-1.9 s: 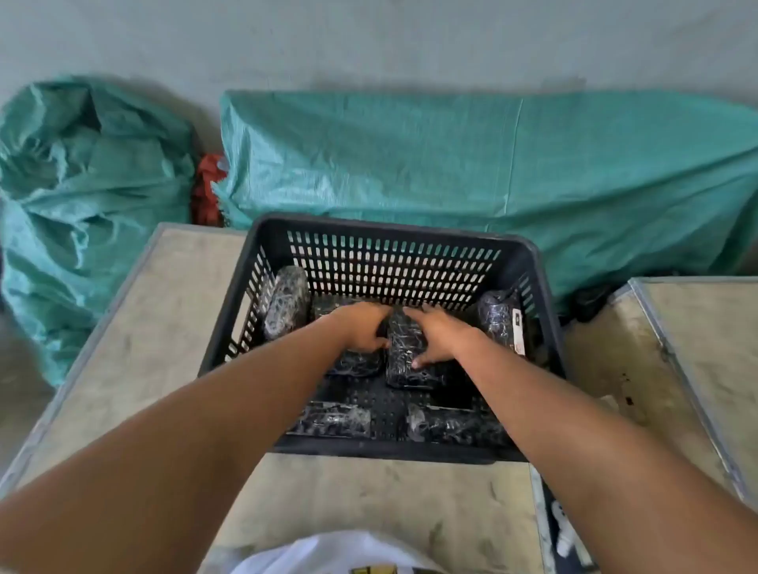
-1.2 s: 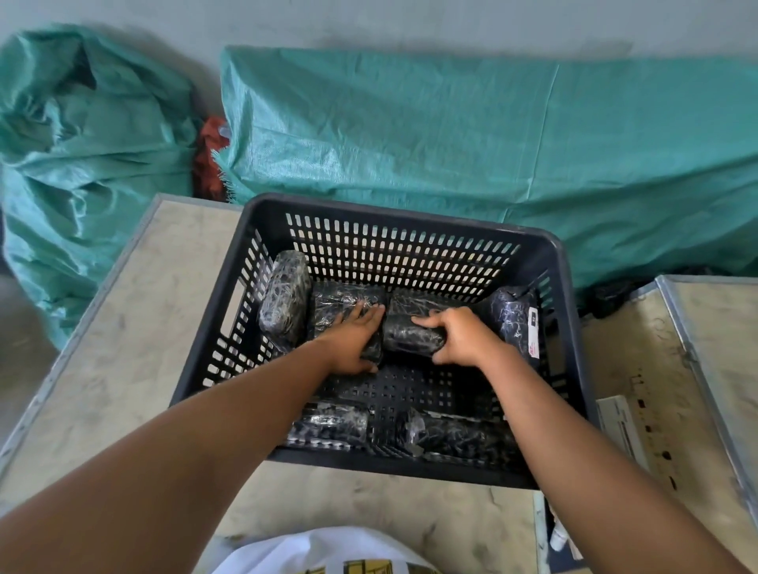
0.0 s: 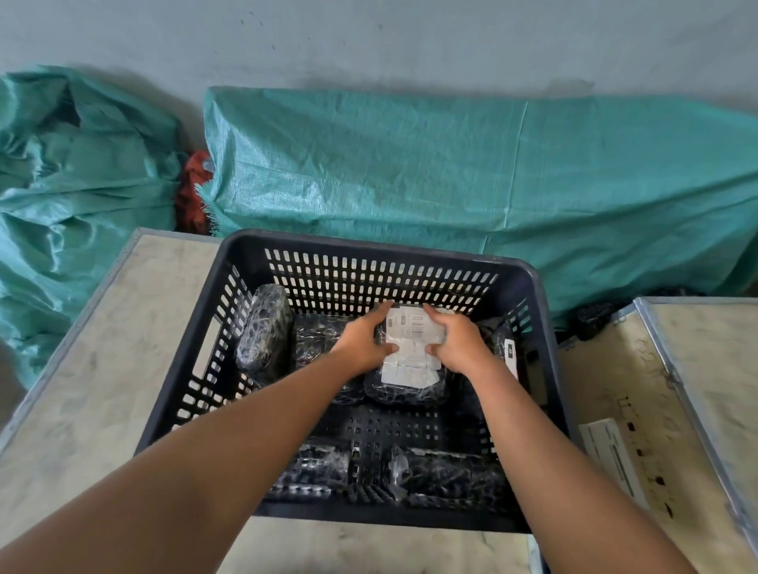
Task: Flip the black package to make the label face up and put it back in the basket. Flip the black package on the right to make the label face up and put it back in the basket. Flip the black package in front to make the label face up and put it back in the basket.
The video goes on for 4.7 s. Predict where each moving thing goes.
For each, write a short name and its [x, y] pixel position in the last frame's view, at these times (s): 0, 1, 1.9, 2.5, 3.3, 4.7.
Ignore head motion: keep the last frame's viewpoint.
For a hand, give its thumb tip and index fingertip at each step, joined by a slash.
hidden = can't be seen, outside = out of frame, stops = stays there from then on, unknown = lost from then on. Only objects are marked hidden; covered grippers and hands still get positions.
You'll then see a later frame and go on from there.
black package with white label: [409, 354] [420, 384] [420, 384] [420, 384] hidden hidden
larger black package with white label: [501, 357] [478, 368] [485, 332] [439, 343] [418, 355] [419, 456]
black package with white label: [448, 476] [448, 476] [448, 476] [448, 476] [448, 476] [437, 445]
left hand: [393, 350]/[390, 301] [383, 390]/[389, 342] [461, 390]/[437, 295] [404, 315]/[406, 261] [404, 357]/[400, 307] [398, 454]/[434, 413]
right hand: [429, 354]/[429, 306] [452, 360]/[471, 315] [477, 305]/[504, 274] [442, 356]/[474, 288] [413, 375]/[442, 322] [460, 461]/[445, 408]

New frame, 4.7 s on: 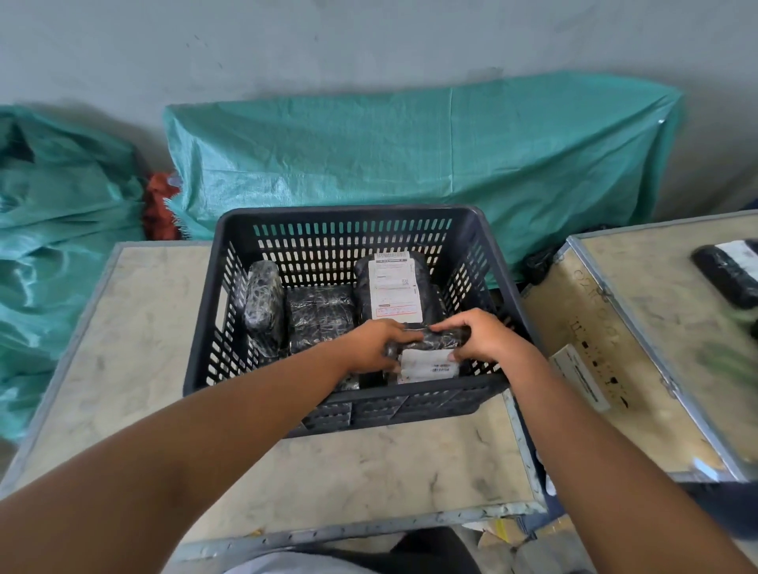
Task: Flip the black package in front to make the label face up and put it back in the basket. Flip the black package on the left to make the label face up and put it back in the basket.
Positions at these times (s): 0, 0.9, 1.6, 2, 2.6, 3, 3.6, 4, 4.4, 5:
black package with white label: [428, 356] [415, 266] [406, 278] stops
black package with white label: [320, 322] [320, 322] [320, 322] [320, 322] [320, 322] [320, 322] [313, 315] [311, 308] [328, 296] [351, 263]
left hand: [398, 369]/[421, 333] [383, 236]/[385, 194] [398, 304]/[379, 254] [392, 306]/[377, 251] [350, 271]/[349, 236] [246, 286]/[239, 251] [223, 309]/[220, 255] [221, 307]/[219, 254] [232, 299]/[223, 260] [309, 273]/[298, 212]
right hand: [448, 366]/[429, 330] [435, 292]/[436, 251] [407, 304]/[419, 258] [405, 306]/[420, 260] [374, 270]/[377, 240] [318, 343]/[308, 298] [334, 351]/[297, 311] [320, 320]/[300, 296] [345, 275]/[325, 258] [371, 216]/[351, 208]

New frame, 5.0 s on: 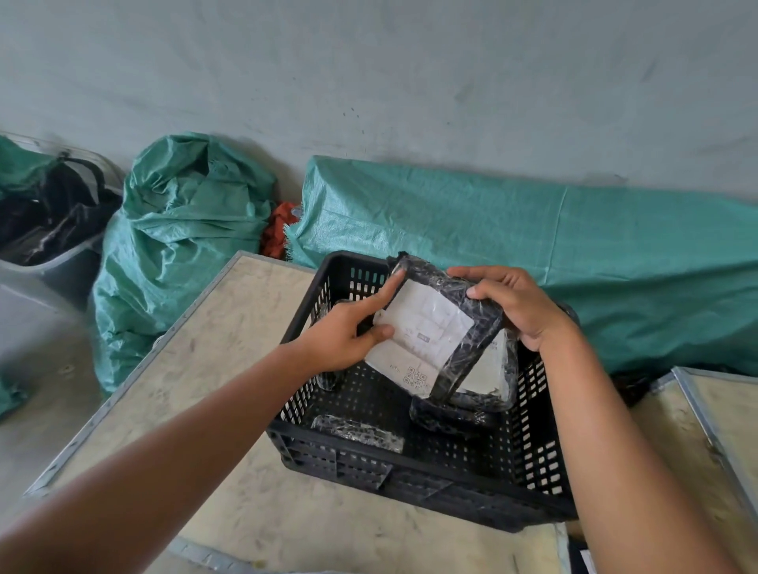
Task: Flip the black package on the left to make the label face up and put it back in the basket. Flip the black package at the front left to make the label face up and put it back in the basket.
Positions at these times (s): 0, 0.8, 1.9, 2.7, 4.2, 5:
black package with white label: [434, 330] [390, 337] [387, 366] [378, 381] stops
black package with white label: [328, 376] [328, 376] [328, 376] [317, 330] [364, 312] [391, 321]
left hand: [392, 327]/[399, 271] [372, 362]/[371, 314] [354, 388]/[376, 347] [309, 309]/[318, 279] [346, 312]/[355, 279] [372, 324]/[386, 299]
right hand: [465, 293]/[447, 280] [404, 354]/[423, 309] [401, 393]/[400, 386] [342, 341]/[353, 315] [412, 303]/[402, 264] [402, 335]/[428, 285]

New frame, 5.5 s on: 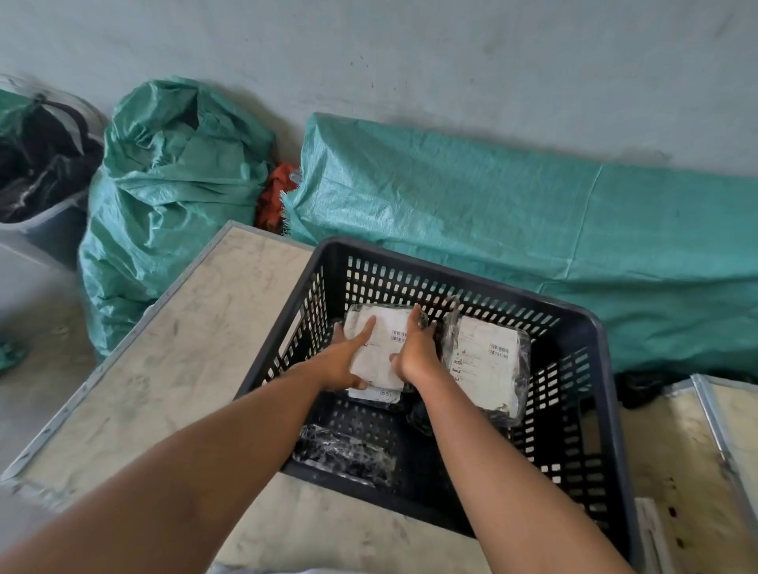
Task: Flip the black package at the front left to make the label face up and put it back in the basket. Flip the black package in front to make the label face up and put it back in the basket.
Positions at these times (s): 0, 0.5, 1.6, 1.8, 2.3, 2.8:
black package with white label: [345, 456] [345, 456] [356, 434] [364, 418] [407, 369] [395, 333]
left hand: [360, 391]/[373, 316] [360, 388]/[375, 325] [325, 434]/[358, 388] [337, 406]/[362, 360] [369, 363]/[378, 294] [371, 329]/[378, 279]
right hand: [398, 359]/[416, 299] [402, 356]/[421, 319] [382, 459]/[364, 395] [391, 420]/[377, 373] [446, 345]/[438, 310] [393, 363]/[422, 301]

